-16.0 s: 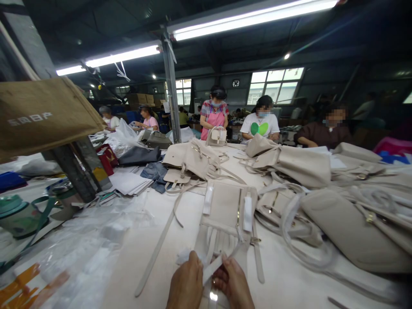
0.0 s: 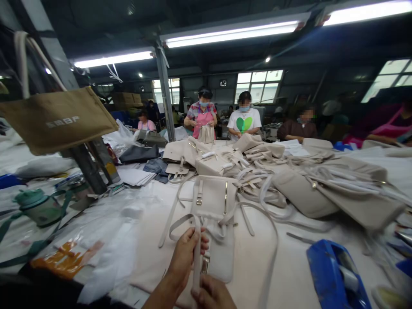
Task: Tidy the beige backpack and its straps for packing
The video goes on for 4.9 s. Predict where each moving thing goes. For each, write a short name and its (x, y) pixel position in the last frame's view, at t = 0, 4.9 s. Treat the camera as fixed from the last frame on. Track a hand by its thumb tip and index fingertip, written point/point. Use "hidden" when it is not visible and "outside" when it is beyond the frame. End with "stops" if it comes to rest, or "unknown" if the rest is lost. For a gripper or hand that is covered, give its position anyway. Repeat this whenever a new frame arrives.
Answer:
beige backpack with gold zipper: (211, 215) (181, 210)
left hand: (199, 232)/(202, 231) outside
right hand: (194, 277)/(193, 286) (118, 247)/(124, 253)

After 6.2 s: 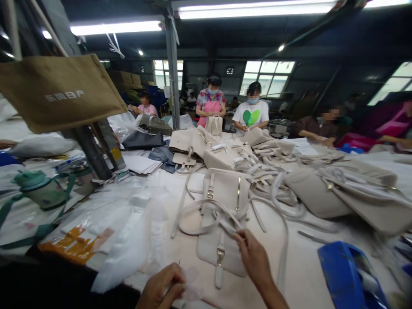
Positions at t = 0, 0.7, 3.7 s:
translucent plastic strap sleeve: (190, 286) (182, 282) (182, 278)
left hand: (182, 283)/(181, 292) (169, 285)/(171, 291) (180, 268)/(177, 279)
right hand: (234, 240)/(235, 243) (218, 239)/(214, 241) (242, 261)/(242, 254)

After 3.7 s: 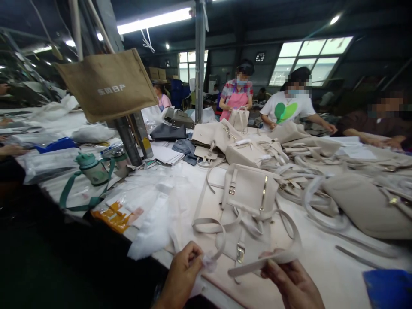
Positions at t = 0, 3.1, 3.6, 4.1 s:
beige backpack with gold zipper: (247, 206) hidden hidden (252, 214)
translucent plastic strap sleeve: (206, 264) (191, 243) (186, 281) outside
left hand: (204, 255)/(201, 264) (229, 271)/(231, 269) unknown

